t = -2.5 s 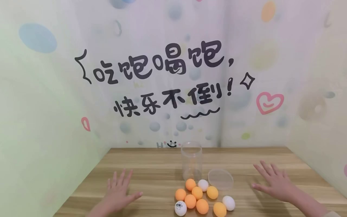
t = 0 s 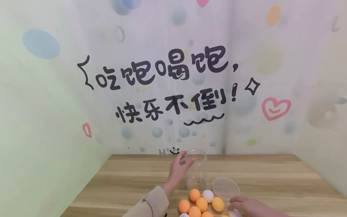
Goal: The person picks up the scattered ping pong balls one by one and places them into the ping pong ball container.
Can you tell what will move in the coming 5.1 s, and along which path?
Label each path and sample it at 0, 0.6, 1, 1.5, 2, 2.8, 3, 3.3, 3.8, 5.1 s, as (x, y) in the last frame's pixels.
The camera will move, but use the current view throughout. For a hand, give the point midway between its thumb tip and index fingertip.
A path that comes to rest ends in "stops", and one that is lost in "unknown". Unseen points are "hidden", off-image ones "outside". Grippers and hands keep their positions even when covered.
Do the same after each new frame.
white ping pong ball: (235, 213) (234, 212) (234, 209) (225, 175) (206, 152) (192, 156) (192, 156) (193, 181) stops
right hand: (230, 216) outside (230, 214) (223, 177) (206, 153) (193, 158) (193, 157) (193, 158) (200, 154) outside

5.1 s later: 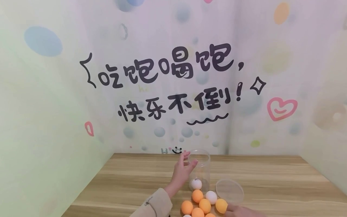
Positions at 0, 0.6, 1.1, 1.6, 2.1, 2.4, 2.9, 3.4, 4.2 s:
yellow-orange ping pong ball: hidden hidden (228, 209) (223, 185) (214, 165) (209, 156) (205, 150) (202, 154) (205, 179)
right hand: outside outside (223, 214) (219, 188) (210, 167) (206, 157) (201, 151) (199, 156) (203, 152)

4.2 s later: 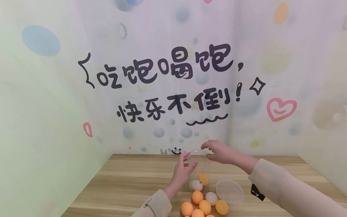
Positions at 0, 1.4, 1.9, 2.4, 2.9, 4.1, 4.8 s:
yellow-orange ping pong ball: (221, 207) (222, 208) (224, 208) (222, 183) (217, 159) (199, 155) (202, 182)
right hand: (203, 153) (216, 212) (219, 213) (219, 186) (214, 161) (197, 156) (207, 151)

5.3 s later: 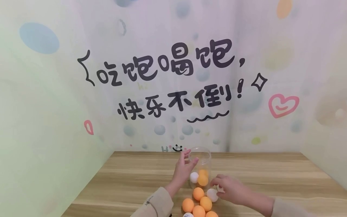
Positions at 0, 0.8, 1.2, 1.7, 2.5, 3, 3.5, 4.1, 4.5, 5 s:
white ping pong ball: (212, 195) (212, 194) (212, 195) (214, 191) (215, 166) (211, 151) (204, 149) (200, 152) (198, 169) (198, 169)
right hand: (213, 189) (210, 197) (210, 196) (213, 193) (213, 167) (209, 151) (202, 150) (200, 154) (199, 154) (203, 151)

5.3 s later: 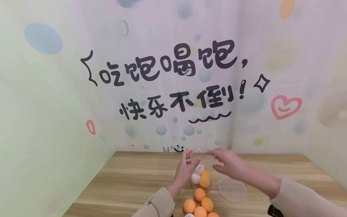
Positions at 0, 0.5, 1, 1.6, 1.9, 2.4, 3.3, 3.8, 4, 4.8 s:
orange ping pong ball: (213, 215) (213, 215) (213, 215) (213, 215) (214, 215) (216, 198) (214, 162) (210, 152) (207, 151) (204, 155)
right hand: (209, 160) (208, 200) unknown

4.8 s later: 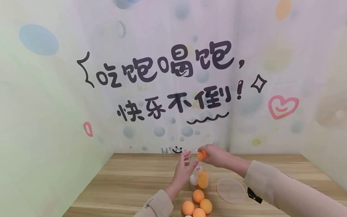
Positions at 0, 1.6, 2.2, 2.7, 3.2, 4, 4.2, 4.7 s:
orange ping pong ball: (202, 156) (197, 175) stops
yellow-orange ping pong ball: (205, 206) (206, 206) (208, 207) (211, 206) (213, 199) (215, 169) (213, 164) (207, 150)
right hand: (200, 156) (200, 209) (205, 211) (207, 210) (210, 201) (211, 173) (209, 166) (204, 152)

